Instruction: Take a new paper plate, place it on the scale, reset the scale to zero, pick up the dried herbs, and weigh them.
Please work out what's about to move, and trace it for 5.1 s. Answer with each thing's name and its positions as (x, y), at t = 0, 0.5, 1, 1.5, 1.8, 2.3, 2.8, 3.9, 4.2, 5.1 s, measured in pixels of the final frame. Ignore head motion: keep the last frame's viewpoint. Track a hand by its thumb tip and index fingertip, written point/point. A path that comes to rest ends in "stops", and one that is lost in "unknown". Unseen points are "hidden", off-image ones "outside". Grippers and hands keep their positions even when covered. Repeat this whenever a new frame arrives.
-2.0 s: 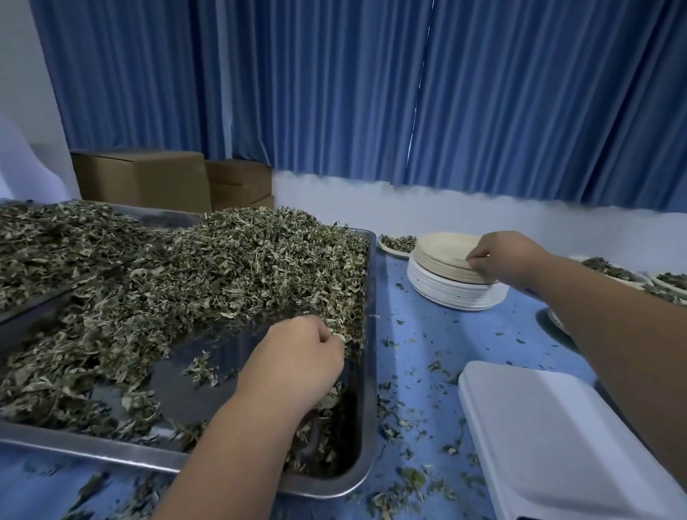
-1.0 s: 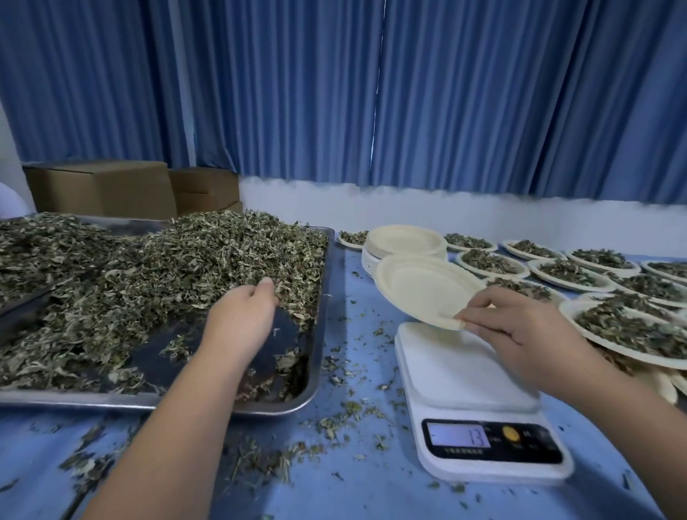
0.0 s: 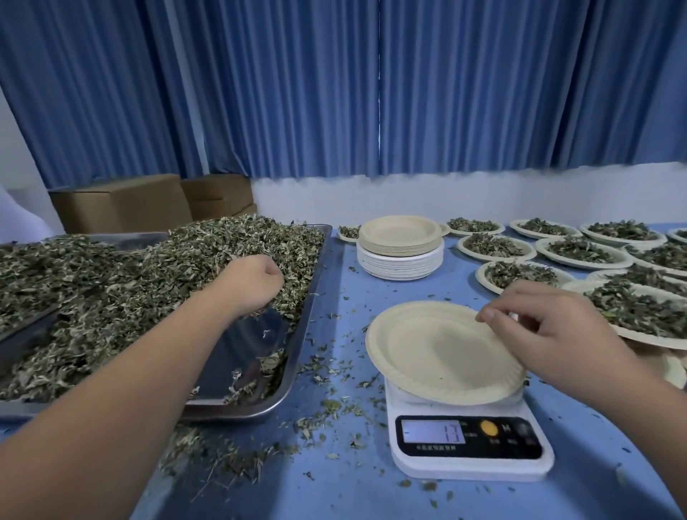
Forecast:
handful of dried herbs: hidden hidden (249, 374) (249, 374) (249, 374) (249, 374) (253, 381) (258, 388) (266, 374) (411, 277)
left hand: (275, 270)/(279, 281) (324, 267)/(301, 293) (312, 286)/(297, 306) (252, 311)/(227, 336) (247, 317)/(228, 367) (229, 313)/(215, 365) (293, 339)/(290, 348) (305, 374)/(268, 405) (306, 371)/(269, 393) (452, 265)/(431, 280)
right hand: (483, 316)/(475, 329) (482, 313)/(472, 328) (480, 312)/(472, 327) (480, 315)/(472, 328) (481, 316)/(471, 329) (484, 313)/(476, 326) (486, 313)/(478, 326) (488, 308)/(480, 327) (487, 311)/(482, 329) (501, 304)/(497, 326)

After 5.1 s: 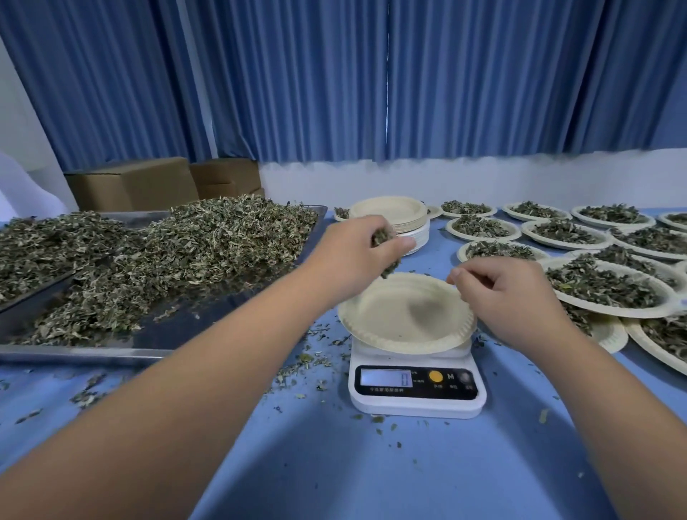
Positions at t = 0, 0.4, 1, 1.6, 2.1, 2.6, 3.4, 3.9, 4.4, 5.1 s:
handful of dried herbs: (382, 249) (414, 312) (414, 312) (414, 312) (414, 312) (414, 312) (414, 312) (414, 312) hidden hidden
handful of dried herbs: hidden hidden hidden hidden hidden (151, 322) (273, 270) (381, 268) (385, 295) hidden
left hand: (410, 235)/(394, 249) (433, 270)/(425, 257) (298, 269)/(325, 272) (95, 261)/(119, 254) (2, 280)/(4, 256) (40, 262)/(54, 245) (170, 256)/(190, 270) (235, 295)/(243, 313) (235, 296)/(245, 315) (237, 301)/(246, 314)
right hand: (455, 271)/(452, 291) (451, 270)/(456, 294) (431, 275)/(435, 294) (172, 295)/(175, 291) (78, 342)/(80, 338) (131, 336)/(143, 308) (240, 257)/(249, 256) (357, 262)/(358, 264) (383, 262)/(377, 254) (451, 261)/(437, 257)

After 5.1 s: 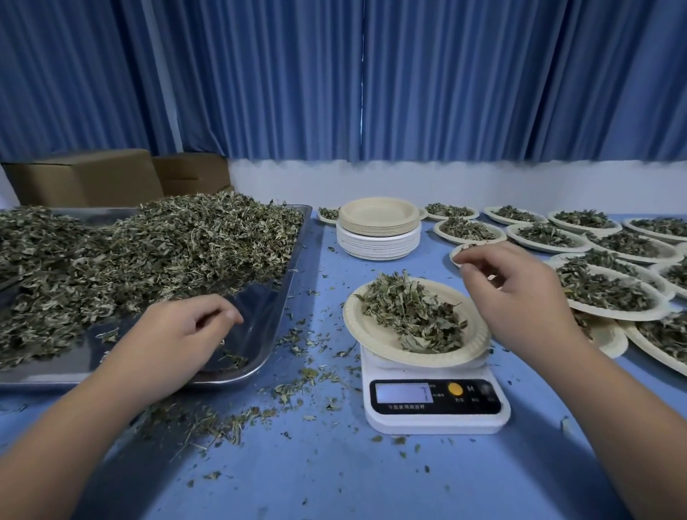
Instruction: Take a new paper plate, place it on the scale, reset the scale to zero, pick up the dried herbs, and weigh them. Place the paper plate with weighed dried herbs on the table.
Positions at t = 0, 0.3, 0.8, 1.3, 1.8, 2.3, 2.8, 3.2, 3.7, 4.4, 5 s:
beige paper plate: (416, 321) (416, 321) (416, 321) (404, 315) (578, 273) outside outside outside hidden hidden hidden
left hand: (232, 311)/(243, 326) (233, 312)/(247, 321) (350, 275)/(336, 266) (349, 293)/(361, 293) (518, 245)/(542, 244) (577, 296)/(601, 295) (573, 292)/(598, 290) (568, 282)/(598, 277) (415, 227)/(441, 230) (269, 279)/(273, 294) (268, 279)/(272, 291)
right hand: (466, 266)/(451, 262) (481, 274)/(472, 268) (484, 285)/(485, 298) (486, 296)/(485, 317) outside/(678, 268) outside outside outside (619, 249)/(617, 257) (369, 227)/(371, 209) (385, 217)/(373, 226)

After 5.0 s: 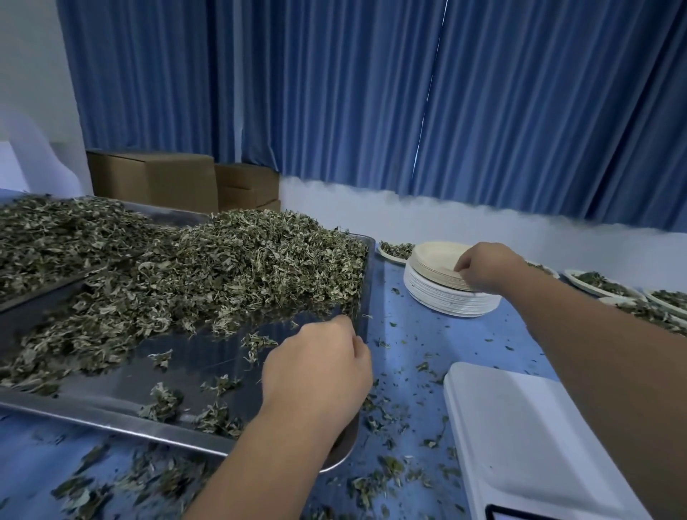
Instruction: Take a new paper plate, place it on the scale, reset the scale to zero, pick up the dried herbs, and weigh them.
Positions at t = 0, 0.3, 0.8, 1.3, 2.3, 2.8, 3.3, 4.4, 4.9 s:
beige paper plate: (447, 259) (448, 259) (454, 250) (503, 331) (542, 426) (547, 430) stops
left hand: (352, 329)/(352, 343) (354, 329)/(354, 343) (354, 330)/(354, 343) (345, 334)/(349, 352) (332, 360)/(294, 381) (382, 359)/(357, 368) (348, 342)/(314, 354) (327, 295)/(319, 292) (308, 306)/(299, 274)
right hand: (473, 269)/(455, 276) (469, 268)/(455, 277) (482, 260)/(480, 263) (562, 391)/(540, 382) (625, 401)/(607, 400) (634, 367)/(607, 358) (680, 474)/outside (624, 362)/(626, 404) (610, 367)/(614, 405)

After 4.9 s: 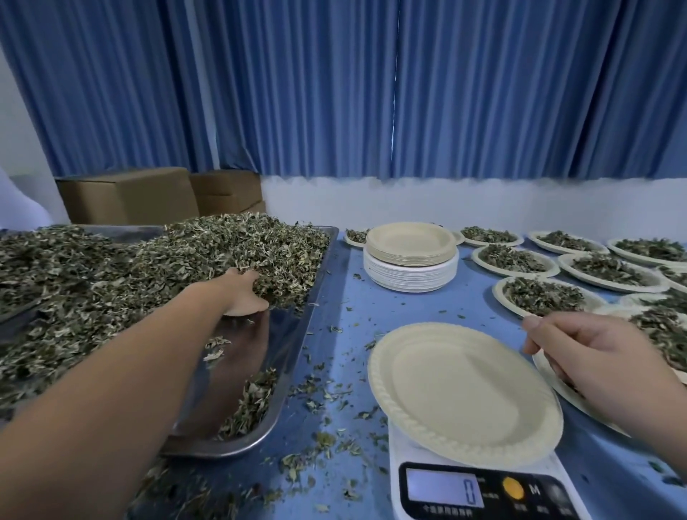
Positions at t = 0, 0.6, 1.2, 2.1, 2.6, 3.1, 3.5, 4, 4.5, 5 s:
handful of dried herbs: hidden hidden (243, 358) (231, 367) (233, 365) (273, 327) (479, 328) (478, 393) stops
left hand: (265, 303)/(256, 273) (291, 344)/(278, 367) (303, 370)/(258, 409) (316, 399)/(265, 396) (317, 376)/(252, 419) (295, 311)/(272, 360) (537, 327)/(494, 344) (302, 306)/(290, 308) (328, 345)/(288, 321) (299, 382)/(267, 385)
right hand: (521, 321)/(526, 356) (535, 319)/(540, 363) (544, 323)/(549, 366) (534, 326)/(534, 362) (531, 327)/(534, 362) (533, 325)/(546, 369) (543, 326)/(553, 367) (542, 325)/(553, 368) (541, 326)/(555, 365) (544, 326)/(561, 361)

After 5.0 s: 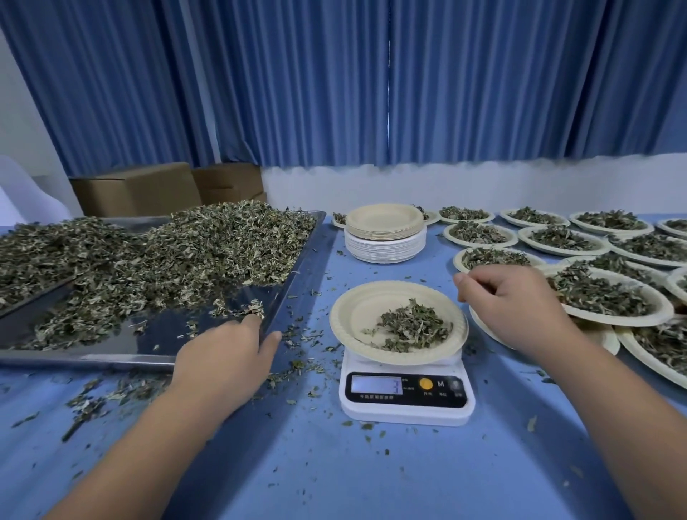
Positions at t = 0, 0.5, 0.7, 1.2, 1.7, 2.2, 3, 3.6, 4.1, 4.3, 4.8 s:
beige paper plate: (398, 323) (398, 323) (398, 323) (398, 323) (398, 323) (398, 323) (398, 323) (398, 323) (398, 322) (398, 314) (442, 272)
handful of dried herbs: (234, 314) (247, 315) (253, 305) (406, 271) (393, 305) hidden hidden hidden hidden hidden hidden
left hand: (278, 323)/(255, 329) (269, 313)/(247, 332) (277, 286)/(263, 303) (427, 246)/(410, 263) (384, 265)/(408, 257) (282, 276)/(260, 277) (287, 303)/(270, 317) (282, 303)/(273, 307) (342, 313)/(348, 300) (340, 300)/(347, 285) (361, 230)/(380, 231)
right hand: (458, 274)/(473, 300) (460, 273)/(477, 299) (459, 273)/(475, 300) (459, 274)/(475, 299) (453, 279)/(470, 304) (450, 280)/(468, 303) (454, 281)/(468, 308) (457, 284)/(471, 310) (452, 303)/(461, 334) (454, 297)/(450, 314) (501, 270)/(495, 266)

